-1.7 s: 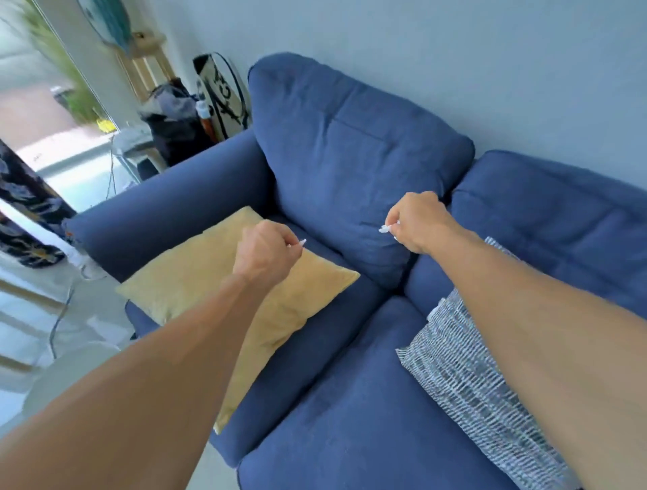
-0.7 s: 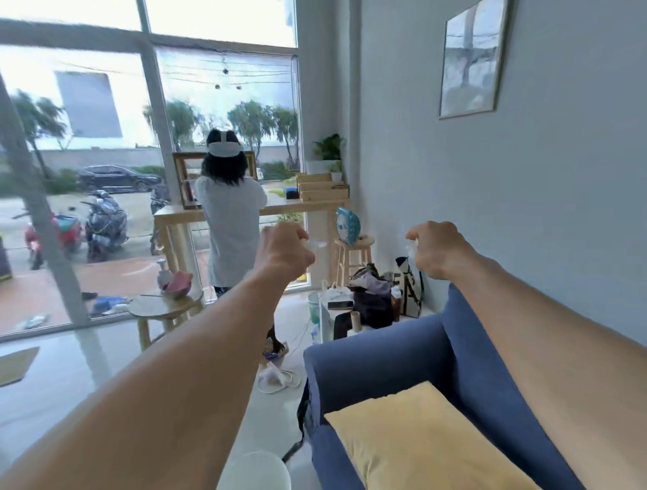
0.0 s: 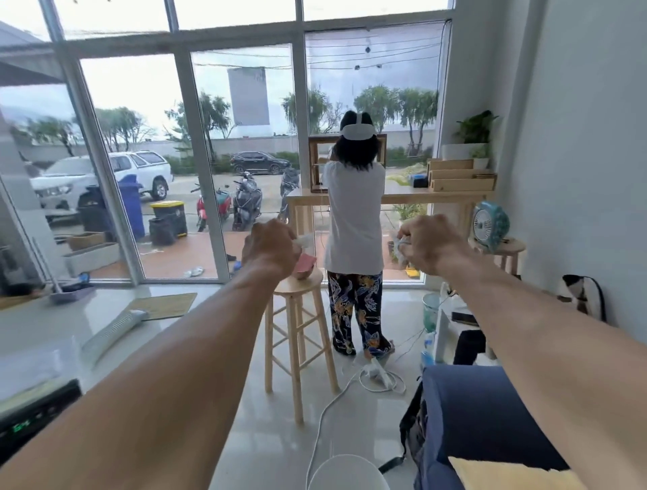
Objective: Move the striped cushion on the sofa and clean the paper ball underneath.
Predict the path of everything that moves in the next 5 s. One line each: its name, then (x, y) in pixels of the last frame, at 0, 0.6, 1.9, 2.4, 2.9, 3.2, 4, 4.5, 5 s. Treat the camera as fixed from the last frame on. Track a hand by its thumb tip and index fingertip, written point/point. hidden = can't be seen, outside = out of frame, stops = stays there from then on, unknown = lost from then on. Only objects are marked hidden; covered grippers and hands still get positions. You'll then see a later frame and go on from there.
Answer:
white paper ball: (302, 240) (336, 314) outside outside (339, 487) hidden hidden hidden hidden
white paper ball: (402, 241) (390, 318) outside hidden hidden hidden hidden hidden hidden
left hand: (298, 242)/(296, 242) (330, 318)/(329, 314) outside outside (338, 487)/(342, 479) outside (344, 476)/(330, 454) (339, 461)/(324, 439) (358, 358)/(342, 340)
right hand: (399, 238)/(405, 245) (389, 321)/(388, 321) outside outside/(374, 477) outside/(381, 481) outside/(380, 483) (371, 482)/(380, 458) (368, 465)/(378, 440) (386, 358)/(397, 336)

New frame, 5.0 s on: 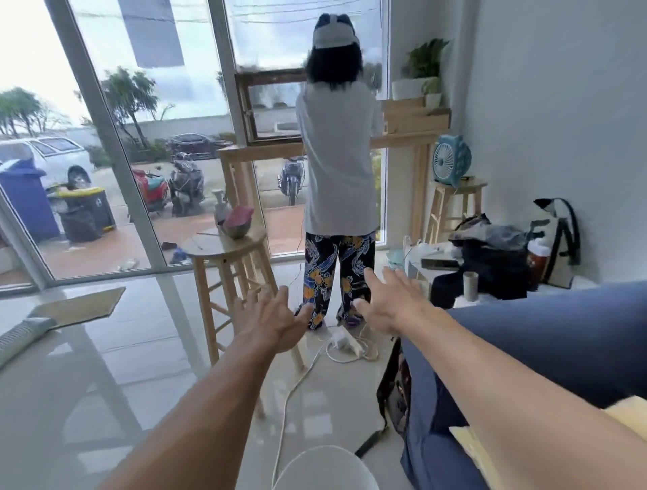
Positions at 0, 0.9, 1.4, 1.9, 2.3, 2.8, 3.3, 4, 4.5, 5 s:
left hand: (311, 303)/(285, 284) outside unknown

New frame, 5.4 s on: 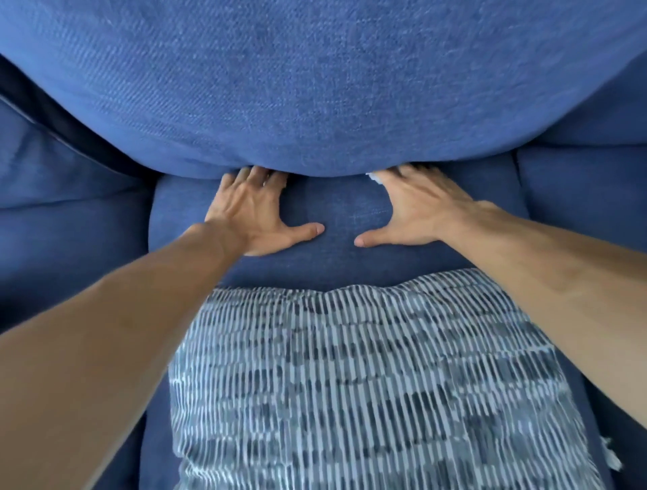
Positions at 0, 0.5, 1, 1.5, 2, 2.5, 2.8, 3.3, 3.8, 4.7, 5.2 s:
white paper ball: (374, 178) (373, 184) (372, 191) (371, 198) (406, 173) hidden hidden hidden hidden hidden hidden
left hand: (322, 224)/(292, 166) (324, 232)/(288, 165) (319, 241)/(300, 164) (282, 227)/(275, 188) (233, 192)/(256, 175) unknown
right hand: (353, 246)/(366, 167) (353, 253)/(361, 164) (346, 246)/(359, 189) (370, 219)/(369, 192) (457, 180)/(426, 175) unknown

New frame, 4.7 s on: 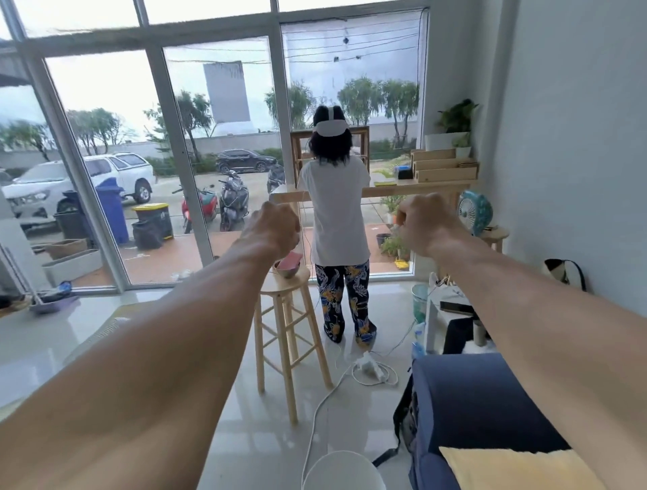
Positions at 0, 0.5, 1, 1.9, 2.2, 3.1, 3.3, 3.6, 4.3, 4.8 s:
left hand: (293, 231)/(296, 231) (308, 299)/(312, 293) (311, 392)/(313, 389) (295, 476)/(299, 473) (304, 476)/(309, 473) outside (339, 479)/(328, 468) (333, 453)/(322, 438) (317, 312)/(304, 297) (381, 240)/(368, 222)
right hand: (398, 226)/(399, 229) (379, 288)/(381, 287) (380, 378)/(377, 379) outside/(347, 474) (359, 489)/(360, 467) outside/(369, 466) (365, 479)/(369, 455) (362, 453)/(366, 429) (356, 308)/(362, 286) (434, 235)/(447, 209)

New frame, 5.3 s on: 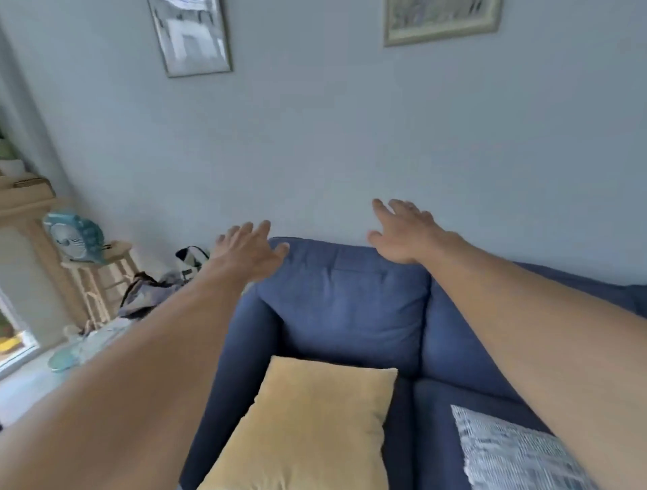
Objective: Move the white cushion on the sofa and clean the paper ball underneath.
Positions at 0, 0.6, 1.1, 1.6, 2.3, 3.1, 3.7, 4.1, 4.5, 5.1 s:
left hand: (285, 242)/(265, 226) outside outside outside outside outside outside outside outside outside
right hand: (371, 227)/(376, 197) outside outside outside outside outside outside outside outside outside

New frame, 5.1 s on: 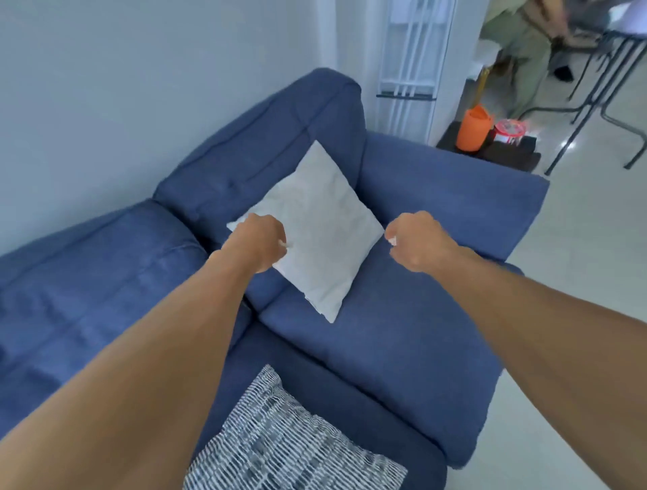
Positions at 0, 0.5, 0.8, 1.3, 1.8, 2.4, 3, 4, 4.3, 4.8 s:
white paper ball: (285, 245) outside hidden hidden hidden hidden hidden hidden hidden hidden
white paper ball: (392, 240) outside outside hidden hidden hidden hidden outside hidden hidden
left hand: (276, 243)/(281, 244) outside unknown
right hand: (407, 245)/(396, 245) outside outside unknown

